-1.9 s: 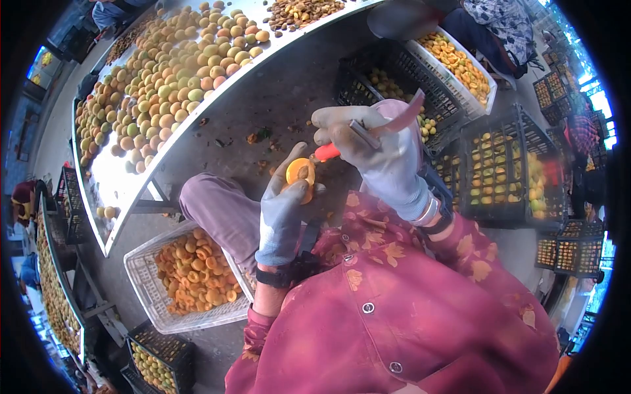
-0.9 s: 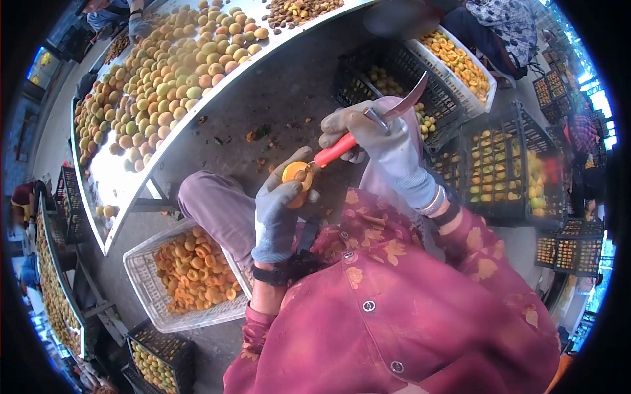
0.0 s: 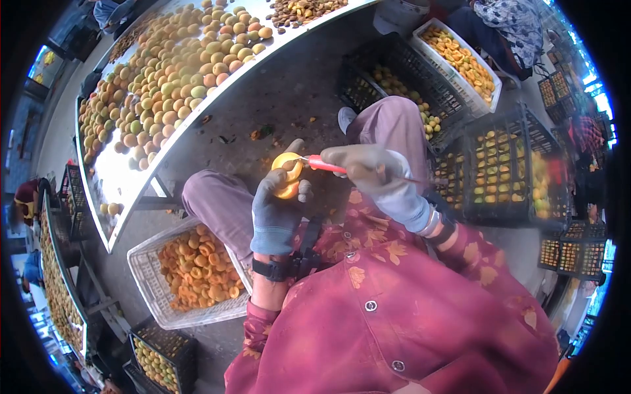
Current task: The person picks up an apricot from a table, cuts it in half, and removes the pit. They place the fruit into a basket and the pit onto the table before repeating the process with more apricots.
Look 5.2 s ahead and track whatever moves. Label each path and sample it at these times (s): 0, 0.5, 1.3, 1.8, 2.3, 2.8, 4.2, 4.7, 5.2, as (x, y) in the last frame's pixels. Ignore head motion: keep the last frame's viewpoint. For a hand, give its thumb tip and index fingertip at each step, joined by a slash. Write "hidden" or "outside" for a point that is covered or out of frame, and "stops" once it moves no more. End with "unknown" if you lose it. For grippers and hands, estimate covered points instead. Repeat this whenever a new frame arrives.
red-handled curved knife: (357, 171) (363, 173) (360, 142) (357, 143) (362, 139) (357, 130) outside (394, 78) (393, 110)
orange apricot half: (287, 174) (287, 174) (284, 179) (289, 181) (293, 179) (298, 178) (171, 228) (147, 241) hidden
brown apricot pit: (289, 165) (289, 166) (290, 171) (294, 174) (298, 171) (309, 168) hidden hidden hidden
left hand: (279, 174)/(296, 145) (283, 170)/(299, 148) (282, 176)/(302, 157) (288, 180)/(305, 153) (294, 173)/(308, 150) (296, 174)/(307, 152) (173, 233)/(167, 214) (164, 233)/(165, 232) (164, 65)/(167, 60)
right hand: (358, 175)/(336, 159) (349, 181)/(332, 165) (346, 128)/(325, 142) (350, 127)/(328, 138) (350, 124)/(328, 137) (356, 110)/(334, 123) outside (378, 54)/(366, 60) (383, 89)/(372, 88)

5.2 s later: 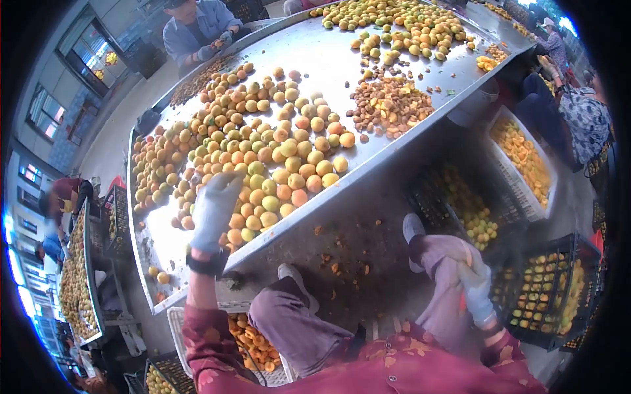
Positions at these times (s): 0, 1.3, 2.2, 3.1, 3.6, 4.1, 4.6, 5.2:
red-handled curved knife: (465, 286) hidden (458, 233) (454, 295) (440, 335) (456, 343) (460, 346) (457, 339)
yellow-orange apricot: hidden hidden hidden (318, 218) (364, 309) (392, 321) (398, 339) (385, 329)
left hand: (235, 185)/(239, 177) (273, 87)/(266, 80) (281, 111)/(284, 101) (296, 203)/(328, 192) (342, 305)/(380, 288) (399, 338)/(396, 291) (403, 346)/(409, 311) (389, 342)/(391, 300)
right hand: (463, 262)/(453, 254) (456, 222)/(448, 219) (457, 222)/(447, 214) (449, 279)/(436, 274) (432, 337)/(416, 319) (451, 348)/(435, 335) (453, 351)/(439, 331) (449, 342)/(437, 328)

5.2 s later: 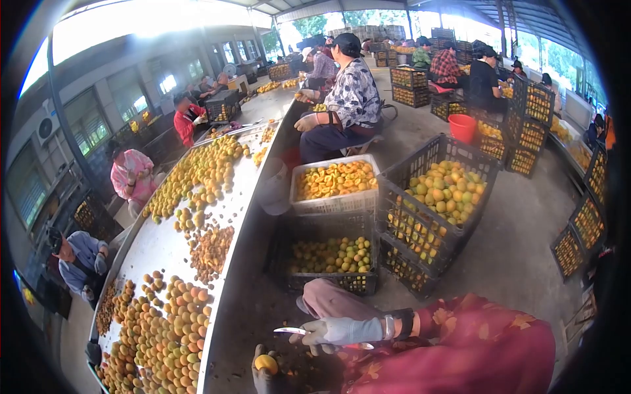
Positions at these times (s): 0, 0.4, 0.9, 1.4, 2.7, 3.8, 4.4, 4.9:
red-handled curved knife: (317, 335) (312, 337) (302, 346) (294, 354) (286, 365) (286, 366) (289, 362) (290, 361)
yellow-orange apricot: (266, 365) (262, 356) (267, 362) (266, 368) (269, 373) (269, 380) stops
left hand: (266, 368)/(260, 350) (275, 359)/(252, 342) (278, 362)/(254, 350) (279, 369)/(249, 357) (280, 373)/(255, 361) (273, 383)/(258, 364) (279, 388)/(275, 366) (278, 388)/(263, 365)
right hand: (303, 341)/(295, 341) (300, 342)/(291, 341) (297, 352)/(286, 351) (292, 361)/(281, 357) (289, 373)/(280, 363) (292, 371)/(282, 366) (292, 365)/(296, 360) (296, 365)/(294, 361)

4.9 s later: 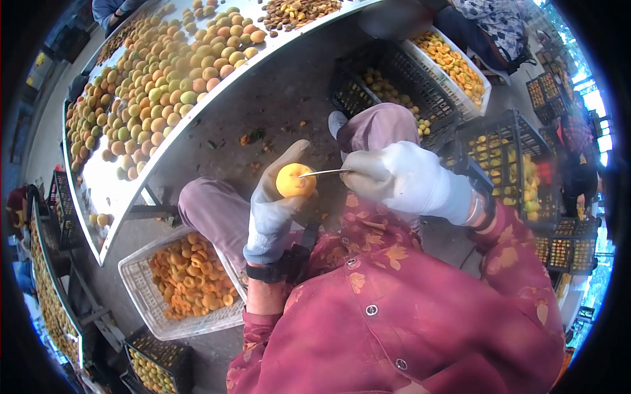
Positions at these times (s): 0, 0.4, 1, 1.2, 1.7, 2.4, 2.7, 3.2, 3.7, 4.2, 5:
red-handled curved knife: (351, 171) (338, 178) (336, 179) (338, 172) (339, 180) (329, 174) (328, 174) (327, 173) (332, 175) (322, 193) (322, 181)
yellow-orange apricot: (296, 181) (296, 169) (299, 160) (299, 155) (309, 152) (311, 158) (317, 163) (299, 164) (299, 181) (284, 201) (202, 290)
brown apricot pit: hidden hidden hidden hidden hidden hidden hidden hidden (299, 190) (281, 212) (202, 290)
left hand: (306, 199)/(297, 150) (282, 184)/(303, 137) (287, 174)/(319, 136) (306, 161)/(298, 125) (296, 151)/(315, 137) (297, 149)/(321, 148) (312, 148)/(313, 138) (308, 160)/(286, 135) (311, 194)/(288, 153) (265, 185)/(285, 165) (192, 288)/(190, 282)
right hand: (357, 183)/(357, 175) (333, 193)/(339, 185) (328, 193)/(333, 185) (332, 185)/(332, 172) (328, 177)/(330, 160) (324, 181)/(330, 173) (332, 188)/(332, 176) (321, 184)/(313, 150) (323, 188)/(307, 185) (320, 204)/(312, 196) (318, 188)/(301, 176)

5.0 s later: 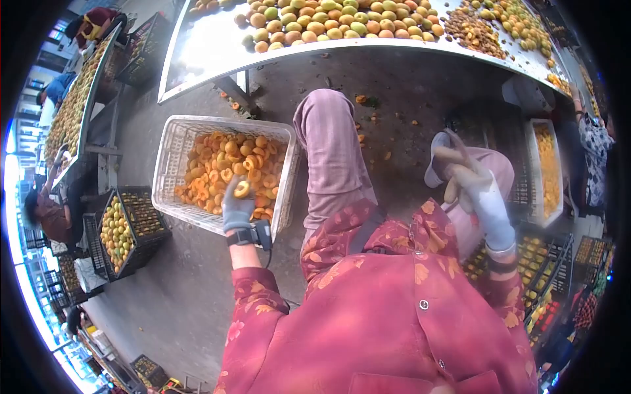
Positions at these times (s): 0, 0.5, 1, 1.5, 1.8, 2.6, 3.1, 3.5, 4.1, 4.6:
red-handled curved knife: (459, 169) (459, 144) (470, 153) (467, 168) (458, 165) (439, 161) (434, 165) (427, 148) (513, 168) (499, 190)
yellow-orange apricot: (242, 189) (343, 170) (379, 174) (377, 173) (375, 172) (382, 172) (382, 171) (364, 170) hidden hidden
brown apricot pit: (242, 189) (343, 168) (377, 172) (377, 171) (375, 169) (382, 172) (386, 171) (363, 162) (477, 155) hidden
left hand: (234, 181)/(235, 175) (353, 175)/(346, 142) (393, 186)/(384, 140) (388, 187)/(383, 142) (388, 186)/(381, 139) (395, 188)/(391, 141) (391, 182)/(390, 142) (362, 158)/(364, 138) (202, 153)/(196, 149) (428, 15)/(421, 28)
right hand: (457, 171)/(443, 154) (453, 125)/(437, 123) (453, 141)/(449, 123) (442, 162)/(438, 150) (437, 156)/(438, 138) (445, 142)/(426, 145) (439, 146)/(422, 150) (437, 131)/(416, 137) (522, 155)/(509, 154) (500, 181)/(494, 179)

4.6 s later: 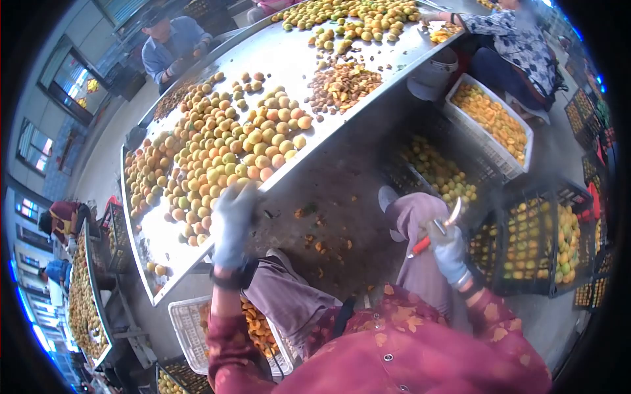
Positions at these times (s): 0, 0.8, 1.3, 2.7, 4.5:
red-handled curved knife: (436, 234) (440, 229) (431, 220) (406, 215) (405, 213)
left hand: (250, 184)/(256, 193) (266, 139)/(271, 147) (173, 189)/(179, 186) (162, 180)/(161, 172) (187, 152)/(183, 144)
right hand: (430, 229)/(426, 227) (440, 211)/(432, 218) (429, 204)/(423, 207) (406, 196)/(404, 202) (409, 206)/(409, 209)

